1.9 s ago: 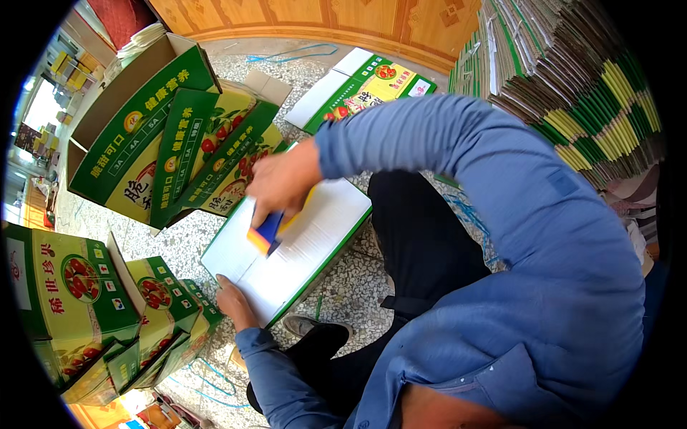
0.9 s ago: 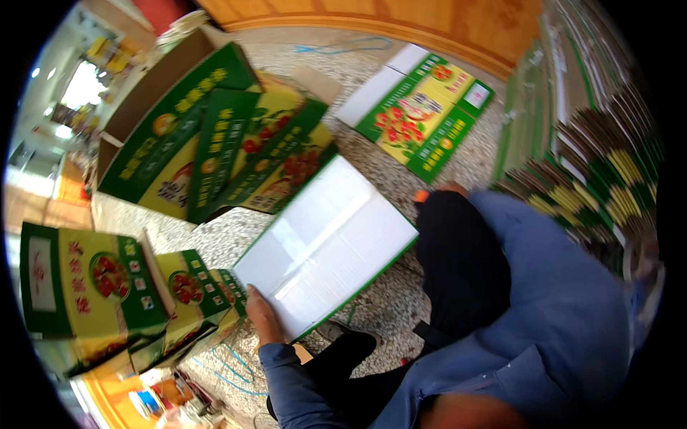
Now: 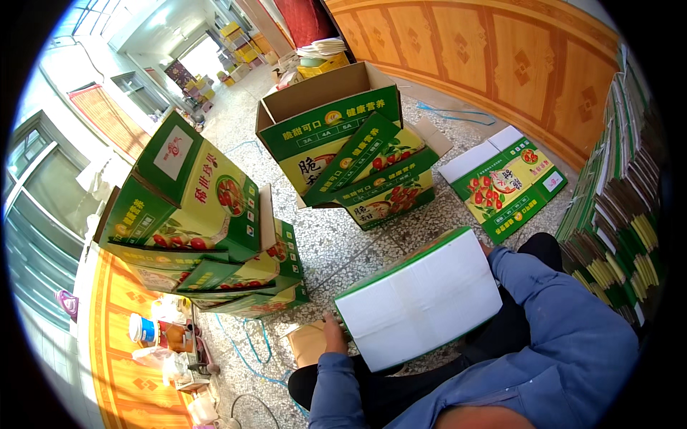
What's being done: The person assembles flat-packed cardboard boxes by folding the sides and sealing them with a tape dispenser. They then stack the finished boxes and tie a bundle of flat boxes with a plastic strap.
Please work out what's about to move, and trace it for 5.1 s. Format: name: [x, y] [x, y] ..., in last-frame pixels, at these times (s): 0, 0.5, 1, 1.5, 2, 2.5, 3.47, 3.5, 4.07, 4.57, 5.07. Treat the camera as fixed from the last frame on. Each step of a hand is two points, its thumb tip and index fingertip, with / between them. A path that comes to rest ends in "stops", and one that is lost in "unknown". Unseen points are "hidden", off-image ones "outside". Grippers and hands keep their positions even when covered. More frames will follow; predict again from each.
green printed fruit box: [416, 298] [385, 262] [383, 256] [397, 246] [394, 247] [364, 266] [384, 251] [384, 252] [409, 192] [355, 10] [321, 62]
brown cardboard sheet: [307, 343] [307, 343] [307, 343] [321, 363] [313, 369] [285, 338] [390, 259] [390, 259] [401, 210] hidden hidden
left hand: [333, 313]/[351, 316] [307, 312]/[323, 303] [327, 296]/[327, 293] [351, 387]/[338, 390] [335, 397]/[335, 398] [260, 407]/[259, 403] [332, 292]/[325, 301] [334, 295]/[327, 305] [299, 249]/[302, 252] [219, 56]/[226, 62] [223, 126]/[221, 130]
right hand: [455, 238]/[448, 244] [461, 221]/[448, 226] [454, 236]/[457, 233] [466, 230]/[464, 225] [464, 232]/[460, 226] [393, 267]/[381, 229] [448, 231]/[449, 226] [450, 235]/[450, 231] [511, 141]/[513, 131] unknown

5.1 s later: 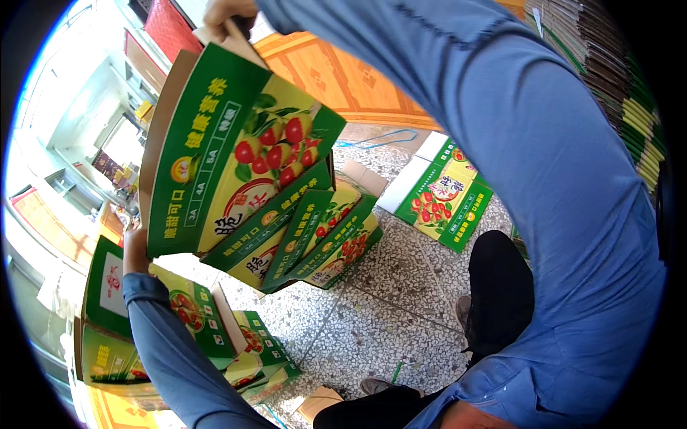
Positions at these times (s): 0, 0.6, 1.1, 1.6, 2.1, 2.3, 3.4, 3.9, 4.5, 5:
green printed fruit box: [231, 145] [243, 164] stops
green printed fruit box: [440, 191] [440, 191] [445, 191] [441, 187] [467, 176] [482, 207] [392, 358] [376, 338] [392, 323] [394, 307]
left hand: [156, 238]/[155, 243] [230, 310]/[235, 310] [318, 379]/[321, 383] [326, 376]/[329, 379] [354, 315]/[364, 318] [382, 310]/[388, 312] [269, 379]/[273, 384] [445, 386]/[433, 386] [362, 331]/[351, 336] [337, 364]/[331, 363]
right hand: [221, 46]/[221, 46] [280, 102]/[288, 95] [458, 249]/[461, 247] [450, 229]/[447, 230] [479, 178]/[477, 181] [495, 202]/[490, 207] [463, 333]/[462, 343] [397, 326]/[401, 321] [381, 310]/[383, 309] [415, 239]/[415, 233]

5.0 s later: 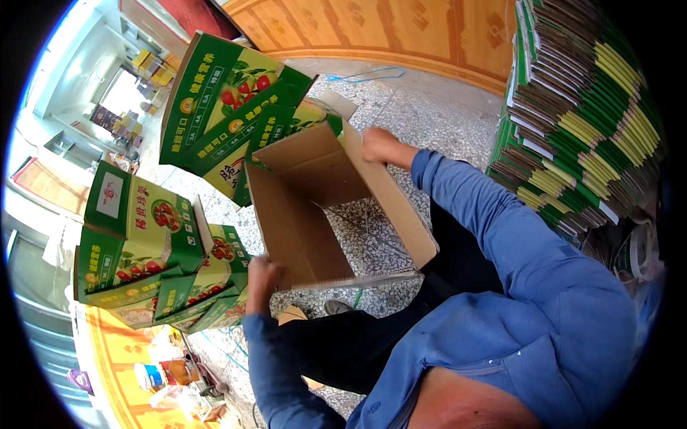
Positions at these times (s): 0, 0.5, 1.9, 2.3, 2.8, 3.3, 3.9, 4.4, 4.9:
green printed fruit box: [335, 209] [334, 227] [340, 221] [332, 236] [342, 231] [347, 235] [346, 240] [349, 238] [356, 231]
blue and orange tape dispenser: hidden hidden hidden hidden hidden hidden [471, 230] [471, 221] [406, 151]
left hand: [286, 265]/[282, 265] [322, 302]/[313, 305] [330, 191]/[328, 198] [251, 228]/[248, 222] [307, 192]/[286, 189] [311, 199]/[290, 193] [303, 199]/[284, 194] [307, 201]/[287, 194] [312, 196]/[289, 191]
right hand: [365, 152]/[368, 149] [336, 151]/[339, 151] [339, 158]/[340, 157] [322, 192]/[331, 180] [325, 188]/[333, 178] [327, 189]/[333, 176] [458, 177]/[463, 174] [475, 241]/[481, 232] [425, 154]/[428, 145]

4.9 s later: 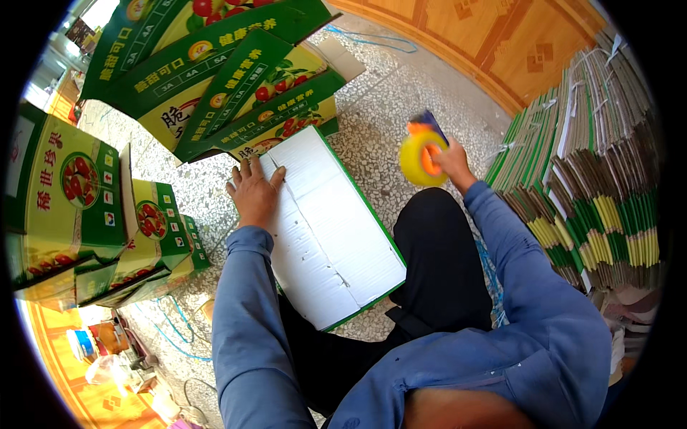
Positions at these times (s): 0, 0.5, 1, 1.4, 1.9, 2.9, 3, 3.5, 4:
blue and orange tape dispenser: [424, 151] [269, 211] [264, 214] [264, 210] [243, 214] [242, 213] [239, 219] [233, 235] [255, 220]
left hand: [282, 171]/[252, 157] [284, 173]/[256, 156] [238, 202]/[265, 203] [256, 207]/[267, 207] [223, 227]/[238, 232] [241, 210]/[251, 214] [232, 226]/[242, 229] [277, 247]/[277, 247] [267, 176]/[246, 163]
right hand: [434, 156]/[439, 145] [307, 212]/[276, 184] [309, 209]/[279, 182] [313, 205]/[279, 181] [300, 203]/[272, 177] [310, 204]/[274, 180] [315, 203]/[277, 184] [296, 216]/[265, 216] [300, 213]/[266, 218]

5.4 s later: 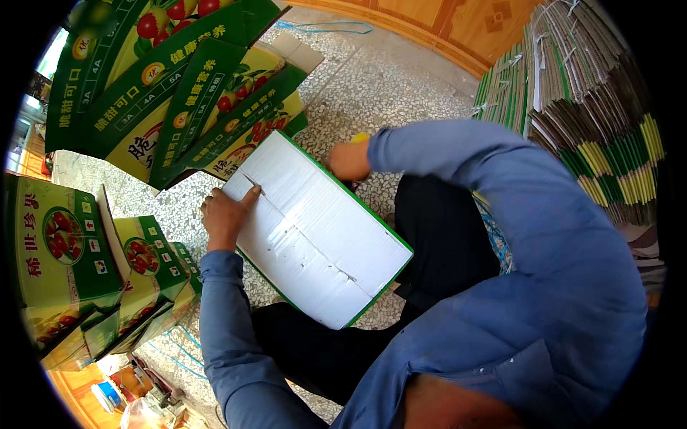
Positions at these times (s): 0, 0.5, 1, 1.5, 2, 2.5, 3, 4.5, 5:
green printed fruit box: [313, 228] [306, 227] [290, 213] [305, 211] [310, 217] [310, 217] [310, 217] [308, 210] [306, 209]
blue and orange tape dispenser: [357, 145] [416, 235] [328, 120] [286, 204] [294, 201] [285, 212] [285, 214] [387, 137] hidden
left hand: [257, 193]/[218, 198] [251, 190]/[215, 196] [223, 243]/[219, 269] [259, 262]/[257, 282] [243, 220]/[277, 209] [235, 245]/[245, 249] [252, 274]/[258, 277] [222, 252]/[233, 262] [224, 250]/[235, 265]
right hand: [351, 179]/[339, 179] [435, 236]/[414, 209] [342, 114]/[338, 112] [312, 204]/[279, 170] [323, 203]/[289, 175] [318, 204]/[278, 185] [314, 190]/[271, 197] [376, 164]/[365, 161] [422, 176]/[425, 174]

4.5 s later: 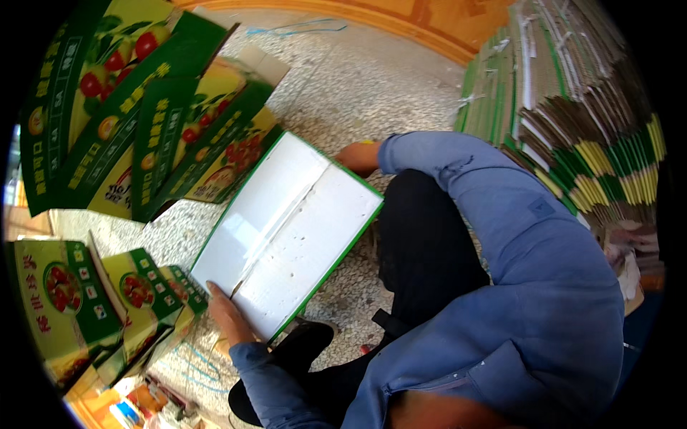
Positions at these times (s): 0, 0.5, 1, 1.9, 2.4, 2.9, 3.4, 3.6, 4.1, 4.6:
green printed fruit box: [286, 234] [285, 231] [313, 260] [274, 254] [285, 222] [283, 220] [285, 222] [284, 226] [257, 267] [257, 267]
brown cardboard sheet: [233, 357] [233, 357] [233, 357] [233, 357] [233, 357] [256, 365] [260, 355] [258, 367] [209, 404] [214, 236]
left hand: [209, 282]/[222, 287] [211, 279]/[225, 288] [231, 320]/[255, 316] [220, 323]/[238, 315] [259, 374]/[262, 377] [299, 367]/[292, 371] [295, 367]/[291, 372] [291, 371]/[291, 375] outside [143, 372]/[139, 365]
right hand: [356, 174]/[344, 171] [408, 178]/[412, 175] [333, 157]/[337, 166] [328, 175]/[328, 167] [343, 171]/[343, 166] [347, 171]/[342, 163] [347, 171]/[347, 165] [345, 174]/[346, 167] [286, 222]/[266, 185] [286, 165]/[287, 153]

